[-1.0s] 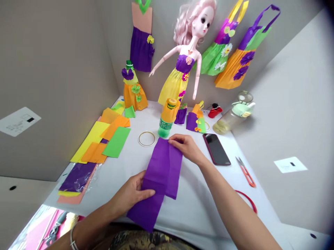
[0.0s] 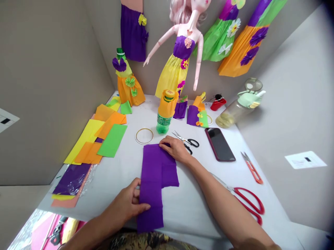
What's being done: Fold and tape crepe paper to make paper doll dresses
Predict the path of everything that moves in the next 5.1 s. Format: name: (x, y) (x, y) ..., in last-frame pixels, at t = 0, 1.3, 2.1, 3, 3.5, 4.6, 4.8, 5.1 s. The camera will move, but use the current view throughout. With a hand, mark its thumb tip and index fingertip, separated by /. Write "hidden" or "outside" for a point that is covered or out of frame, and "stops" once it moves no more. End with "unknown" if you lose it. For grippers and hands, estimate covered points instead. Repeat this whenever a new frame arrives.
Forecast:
long purple crepe paper strip: (151, 187) (151, 179) (151, 180) (150, 169) stops
left hand: (153, 206)/(148, 190) (162, 234)/(168, 189) (152, 212)/(156, 215) (157, 200)/(168, 186) (151, 171)/(155, 165) (155, 143)/(158, 144) stops

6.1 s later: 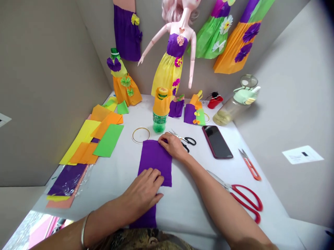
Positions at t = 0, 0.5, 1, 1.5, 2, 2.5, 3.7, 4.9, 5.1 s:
thin white tape roll: (141, 135) (141, 135) (141, 135) (141, 135) (141, 135) hidden (150, 138) (159, 146) (165, 141)
left hand: (159, 192)/(163, 182) (152, 203)/(162, 184) (151, 202)/(158, 179) (151, 205)/(161, 184) (153, 227)/(161, 184) (151, 232)/(161, 186) (140, 142)/(144, 143) (145, 141)/(148, 143) (145, 138)/(150, 137)
right hand: (160, 141)/(158, 143) (159, 142)/(158, 143) (160, 142)/(158, 143) (159, 142)/(157, 143) (159, 142)/(158, 142) (158, 142)/(158, 143) (165, 146)/(162, 137) (177, 151)/(165, 155) (180, 144)/(175, 146)

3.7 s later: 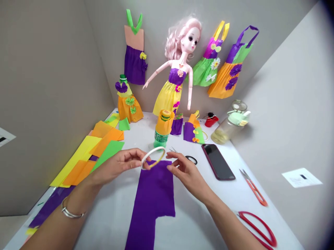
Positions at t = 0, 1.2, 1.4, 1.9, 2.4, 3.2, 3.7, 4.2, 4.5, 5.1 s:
thin white tape roll: (153, 158) (163, 167) (169, 162) (178, 156) (178, 156) (181, 156) (181, 157) (171, 161) (173, 165) (173, 168)
left hand: (144, 162)/(148, 163) (149, 162)/(152, 163) (149, 159)/(154, 158) (149, 166)/(151, 163) (150, 165)/(151, 164) (151, 163)/(153, 164) (152, 161)/(153, 162) (166, 166)/(168, 158) (165, 164)/(165, 168) (165, 171)/(160, 173)
right hand: (168, 167)/(165, 157) (182, 174)/(170, 178) (185, 166)/(179, 168) (184, 163)/(182, 165) (185, 163)/(182, 164) (188, 163)/(184, 164) (188, 163)/(184, 164) (178, 170)/(173, 171) (180, 170)/(176, 168) (181, 173)/(178, 169)

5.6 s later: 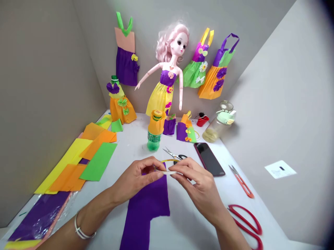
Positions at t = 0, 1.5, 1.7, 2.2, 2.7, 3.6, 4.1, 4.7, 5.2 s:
thin white tape roll: (169, 167) (181, 162) (184, 162) (190, 164) (206, 182) (198, 173) (197, 172) (200, 173) (200, 177)
large red-handled scissors: (243, 222) (243, 222) (243, 222) (243, 222) (243, 222) (231, 215) (222, 222) (214, 208) (237, 217)
left hand: (164, 173)/(164, 174) (166, 170)/(165, 170) (170, 174)/(170, 172) (176, 176)/(175, 177) (196, 183)/(190, 182) (185, 170)/(181, 170) (185, 170)/(182, 171) (188, 172)/(186, 173) (191, 178)/(187, 178)
right hand: (175, 175)/(168, 171) (187, 177)/(178, 172) (188, 177)/(180, 170) (192, 178)/(183, 170) (231, 177)/(227, 169) (249, 231)/(230, 208) (240, 249)/(205, 205) (215, 204)/(191, 191) (244, 242)/(208, 200)

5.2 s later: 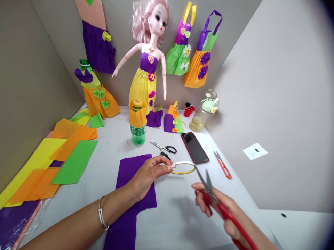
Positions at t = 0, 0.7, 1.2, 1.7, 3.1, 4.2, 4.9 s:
thin white tape roll: (183, 167) (182, 181) (188, 168) (188, 168) (188, 168) (187, 167) (165, 167)
large red-handled scissors: (215, 203) (201, 201) stops
left hand: (174, 169)/(171, 170) (176, 182)/(172, 181) (135, 156)/(136, 158) (136, 157)/(137, 159) (134, 156)/(134, 157) (150, 169)/(151, 168) (157, 172)/(160, 171)
right hand: (222, 224)/(192, 188) (194, 185)/(185, 171) (162, 168)/(159, 168) (147, 162)/(147, 165) (146, 162)/(140, 160) (190, 178)/(190, 180) (168, 179)/(169, 181)

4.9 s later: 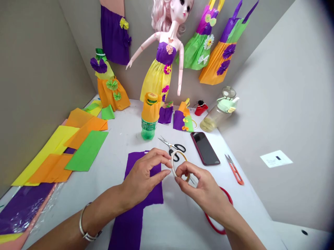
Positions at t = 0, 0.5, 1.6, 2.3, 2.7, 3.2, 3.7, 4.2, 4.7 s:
thin white tape roll: (180, 166) (181, 166) (170, 190) (174, 164) (178, 163) (176, 171) (184, 170) (173, 170) (183, 189)
small black-handled scissors: (173, 148) (173, 148) (173, 145) (210, 181) (207, 180) (201, 180) (194, 184) (207, 180) (179, 159)
left hand: (169, 169)/(172, 169) (168, 173)/(170, 172) (174, 183)/(170, 183) (174, 161)/(173, 157) (176, 158)/(174, 160) (184, 161)/(181, 162) (185, 157)/(183, 160) (168, 152)/(167, 153) (164, 178)/(162, 179)
right hand: (179, 178)/(180, 180) (178, 179)/(179, 183) (179, 153)/(175, 142) (219, 192)/(204, 174) (215, 189)/(203, 172) (206, 186)/(197, 174) (203, 192)/(192, 175) (203, 189)/(193, 170) (180, 168)/(175, 156)

